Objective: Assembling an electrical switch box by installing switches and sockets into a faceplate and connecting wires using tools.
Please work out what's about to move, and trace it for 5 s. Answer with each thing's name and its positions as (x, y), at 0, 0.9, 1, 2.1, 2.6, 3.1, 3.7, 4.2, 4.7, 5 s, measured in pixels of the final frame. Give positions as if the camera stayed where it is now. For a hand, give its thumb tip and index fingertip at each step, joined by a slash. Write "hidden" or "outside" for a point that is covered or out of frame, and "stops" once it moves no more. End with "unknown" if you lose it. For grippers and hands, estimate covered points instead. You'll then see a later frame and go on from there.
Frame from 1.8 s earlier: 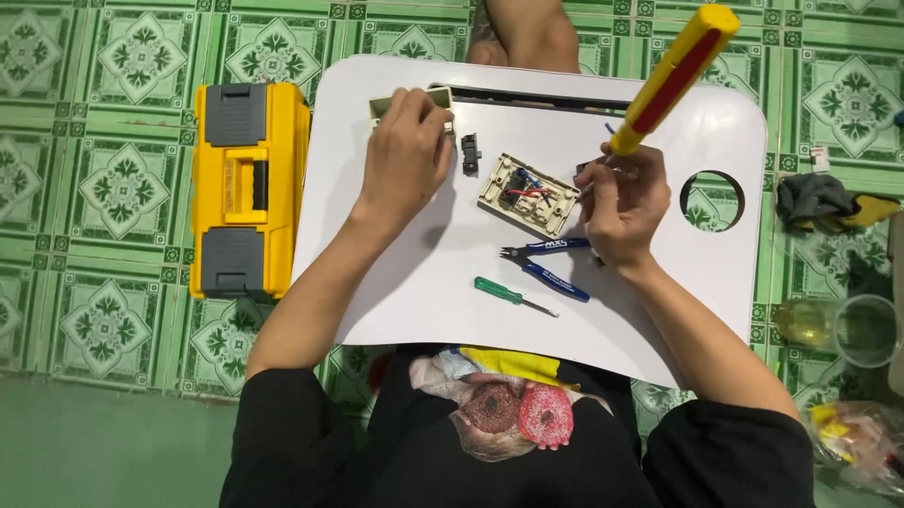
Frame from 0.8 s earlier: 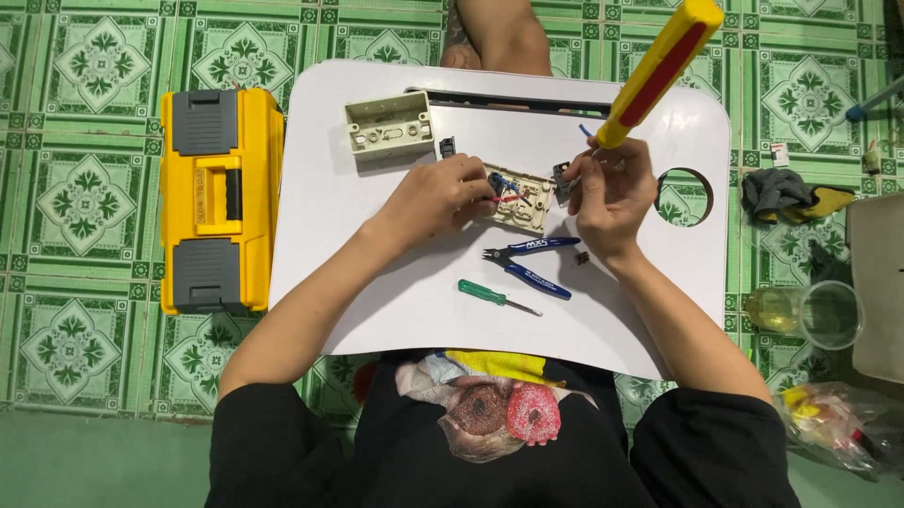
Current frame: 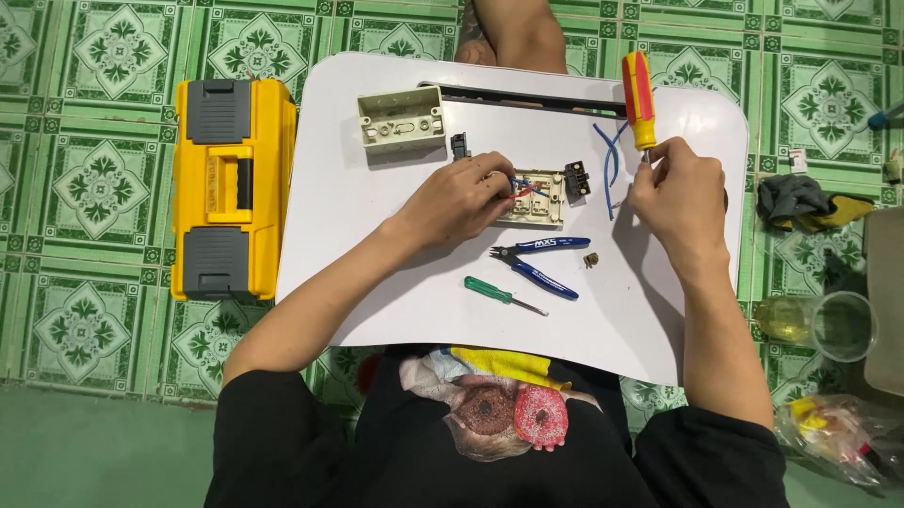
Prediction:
small green screwdriver: (501, 295) (501, 295) (501, 295) (501, 295) (501, 295) (501, 295) (501, 295) (489, 295) (602, 201) (597, 197)
black switch module with wire: (506, 186) (503, 182) (501, 180) (511, 180) (504, 181) (506, 175) (497, 157) (510, 166) (521, 174) (530, 186)
short red wire: (520, 190) (515, 183) (516, 177) (479, 151) (474, 154) (484, 146) (484, 132) (496, 126) (517, 141) (528, 159)
left hand: (510, 198)/(496, 196) (505, 196)/(490, 199) (510, 193)/(503, 192) (512, 197)/(519, 172) (498, 197)/(509, 156) (500, 191)/(462, 103) (490, 175)/(487, 101) (504, 175)/(492, 146) (515, 185)/(520, 162) (514, 197)/(529, 176)
right hand: (654, 168)/(658, 159) (640, 178)/(648, 166) (639, 178)/(647, 166) (608, 157)/(627, 171) (602, 160)/(618, 173) (611, 152)/(623, 163) (530, 253)/(544, 244) (484, 298)/(502, 289) (593, 212)/(644, 160) (598, 203)/(629, 184)

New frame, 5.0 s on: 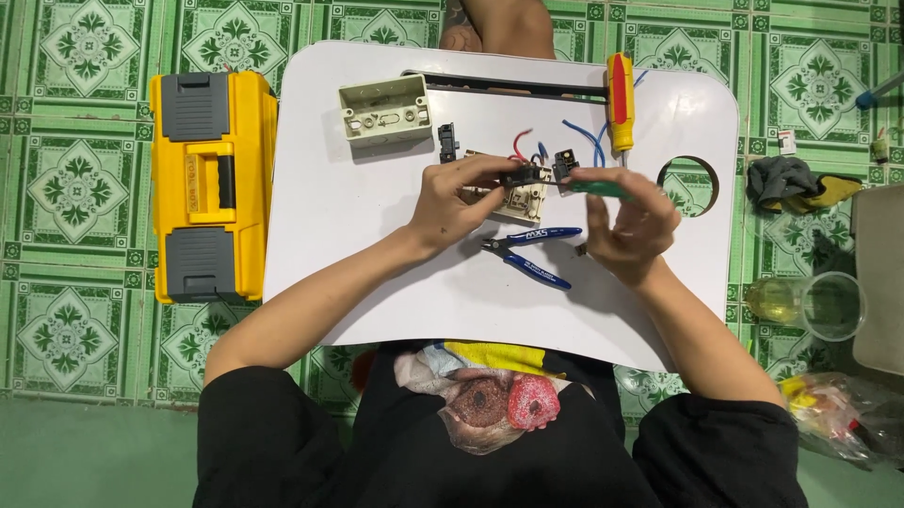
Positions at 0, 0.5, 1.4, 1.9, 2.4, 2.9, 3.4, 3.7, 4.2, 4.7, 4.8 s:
small green screwdriver: (588, 186) (561, 187) (548, 198) (546, 197) (544, 199) (544, 199) (548, 203) stops
right hand: (589, 191)/(620, 171) (563, 189)/(577, 180) (553, 202)/(555, 197) (550, 204)/(550, 200) (551, 203)/(545, 198) (548, 206)/(547, 200) (550, 202)/(547, 187) (547, 205)/(553, 190) (534, 191)/(589, 155) (534, 194)/(561, 147) (533, 194)/(559, 148)

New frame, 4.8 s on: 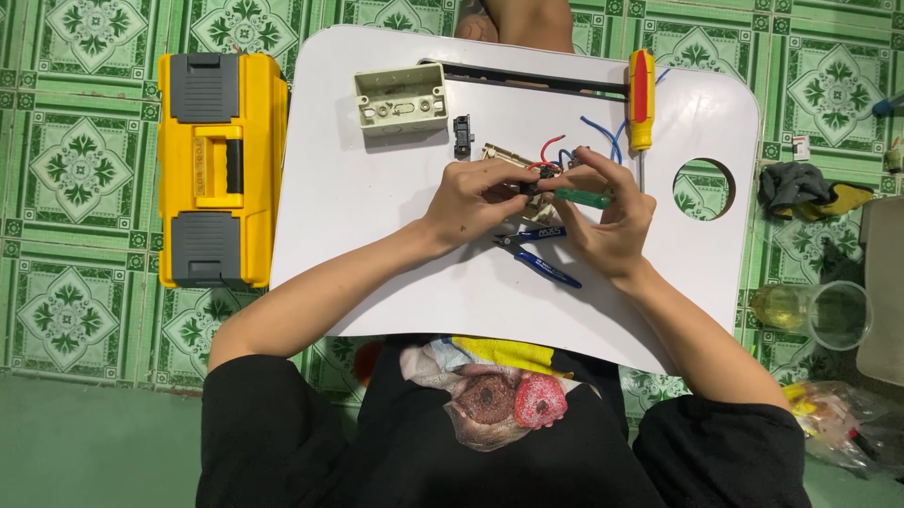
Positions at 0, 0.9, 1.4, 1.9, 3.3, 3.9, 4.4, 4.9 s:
right hand: (549, 190)/(579, 143) (548, 189)/(552, 175) (543, 192)/(547, 179) (545, 191)/(550, 170) (549, 191)/(556, 181) (541, 193)/(543, 183) (551, 195)/(553, 167) (552, 195)/(562, 165)

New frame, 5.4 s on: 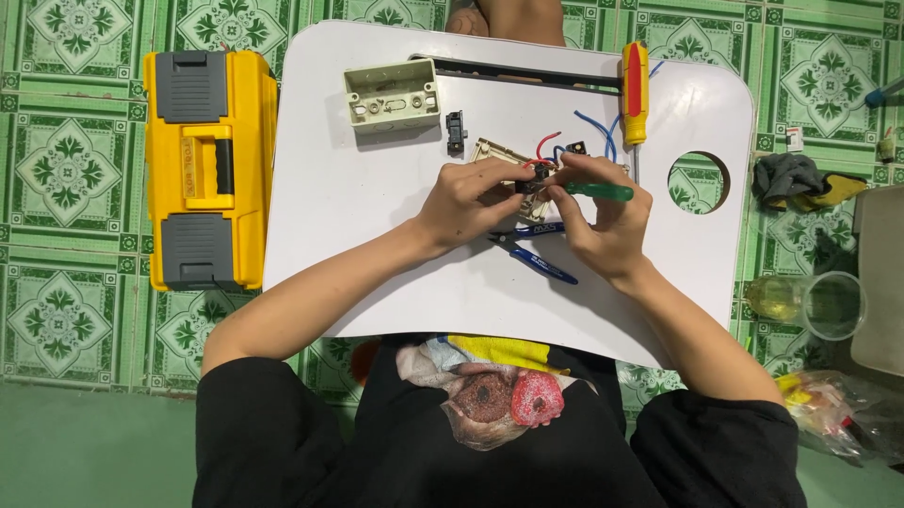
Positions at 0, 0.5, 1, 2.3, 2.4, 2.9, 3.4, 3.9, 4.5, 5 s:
small green screwdriver: (585, 189) (584, 195) (578, 195) (569, 188) (569, 188) (568, 189) (584, 178) (550, 214) (573, 194) (569, 209)
right hand: (552, 183)/(559, 151) (555, 188)/(557, 156) (550, 190)/(547, 167) (542, 190)/(551, 150) (537, 190)/(543, 160) (539, 188)/(543, 170) (563, 174)/(560, 163) (535, 198)/(536, 188) (537, 201)/(539, 190) (537, 201)/(547, 198)

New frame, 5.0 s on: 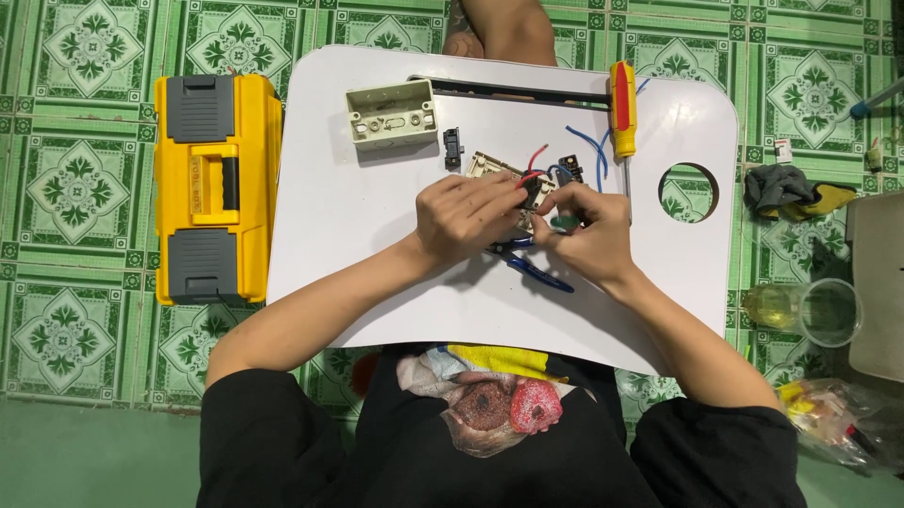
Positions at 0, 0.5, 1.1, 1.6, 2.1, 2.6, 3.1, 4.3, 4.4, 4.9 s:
small green screwdriver: (562, 222) (568, 237) (539, 248) (353, 102) (369, 108) (562, 112) (618, 149) (594, 204) stops
black switch module with wire: (531, 189) (528, 189) (526, 193) (522, 183) (518, 174) (514, 164) (516, 156) (518, 183) (520, 185) (515, 194)
short red wire: (531, 164) (534, 158) (536, 160) (549, 151) (539, 149) (512, 134) (525, 144) (504, 142) stops
left hand: (519, 202)/(521, 191) (527, 204)/(522, 184) (527, 201)/(531, 185) (513, 203)/(502, 209) (518, 203)/(488, 212) (518, 166)/(525, 150) (515, 170)/(523, 129) (518, 200)/(529, 162) (521, 201)/(530, 166) (523, 205)/(535, 186)
right hand: (531, 214)/(541, 211) (534, 230)/(544, 233) (514, 229)/(532, 227) (382, 98)/(385, 78) (404, 115)/(398, 92) (577, 127)/(554, 104) (594, 160)/(603, 144) (568, 201)/(594, 189) stops

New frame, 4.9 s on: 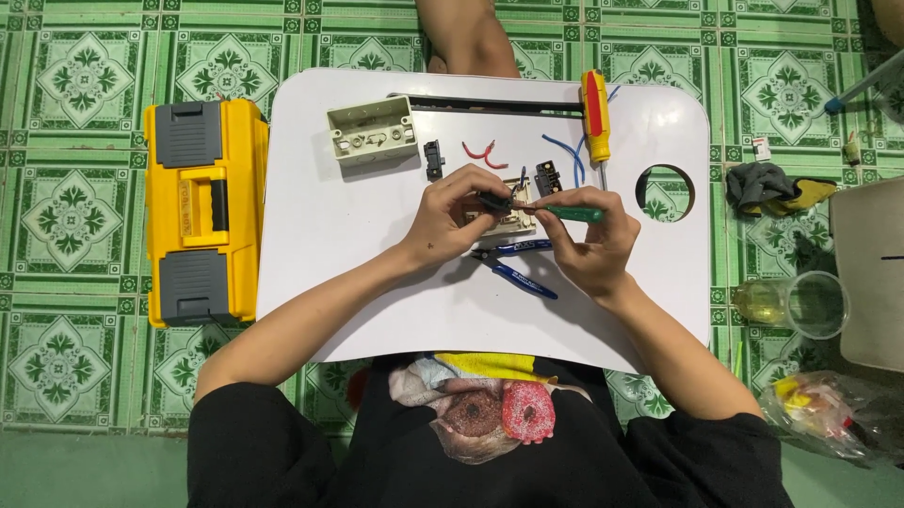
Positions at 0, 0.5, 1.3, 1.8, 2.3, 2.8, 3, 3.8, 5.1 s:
small green screwdriver: (562, 212) (555, 216) (562, 209) (544, 209) (537, 206) (525, 201) (522, 201) (539, 221) (538, 233)
black switch module with wire: (493, 202) (492, 207) (480, 194) (475, 194) (487, 196) (491, 199) (489, 201) (483, 209) (490, 215)
left hand: (502, 212)/(511, 193) (503, 212)/(509, 199) (486, 195)/(493, 195) (484, 193)/(492, 188) (493, 197)/(493, 200) (498, 202)/(493, 207) (498, 203)/(493, 208) (491, 205)/(498, 198) (495, 212)/(497, 208)
right hand: (538, 206)/(563, 196) (534, 215)/(555, 206) (535, 205)/(553, 180) (535, 209)/(526, 193) (536, 209)/(530, 198) (543, 209)/(531, 203) (541, 208)/(533, 203) (528, 212)/(527, 210) (525, 220)/(527, 219)

